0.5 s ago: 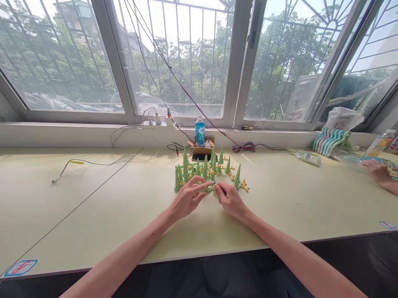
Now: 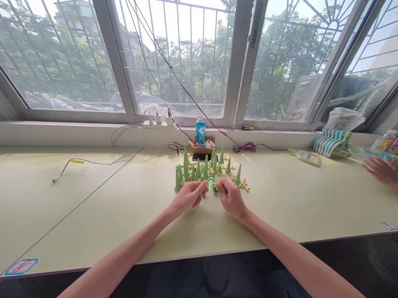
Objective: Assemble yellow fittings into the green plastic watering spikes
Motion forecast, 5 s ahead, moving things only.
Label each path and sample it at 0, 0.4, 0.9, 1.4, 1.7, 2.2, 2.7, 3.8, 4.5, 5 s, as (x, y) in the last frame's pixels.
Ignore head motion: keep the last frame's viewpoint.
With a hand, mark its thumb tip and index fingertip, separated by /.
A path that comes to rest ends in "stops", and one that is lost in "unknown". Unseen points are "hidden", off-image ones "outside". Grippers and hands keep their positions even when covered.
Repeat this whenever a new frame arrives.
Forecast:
green plastic watering spike: (210, 185) (210, 190) (210, 194) (210, 192) (209, 194) (208, 192) (208, 190) (206, 193) stops
small yellow fitting: (215, 185) (215, 189) (215, 191) (214, 191) (214, 192) (213, 192) (214, 187) (209, 192) stops
left hand: (208, 182)/(206, 195) (210, 188)/(206, 199) (211, 191)/(204, 194) (212, 190)/(206, 191) (212, 190)/(204, 194) (211, 189)/(209, 194) (209, 185)/(209, 181) (205, 186)/(200, 195) (206, 187)/(202, 196) (206, 187)/(198, 196)
right hand: (218, 184)/(220, 192) (216, 187)/(220, 195) (215, 185)/(219, 196) (214, 185)/(219, 196) (214, 186)/(217, 197) (213, 187)/(217, 197) (215, 184)/(219, 197) (209, 198)/(213, 204) stops

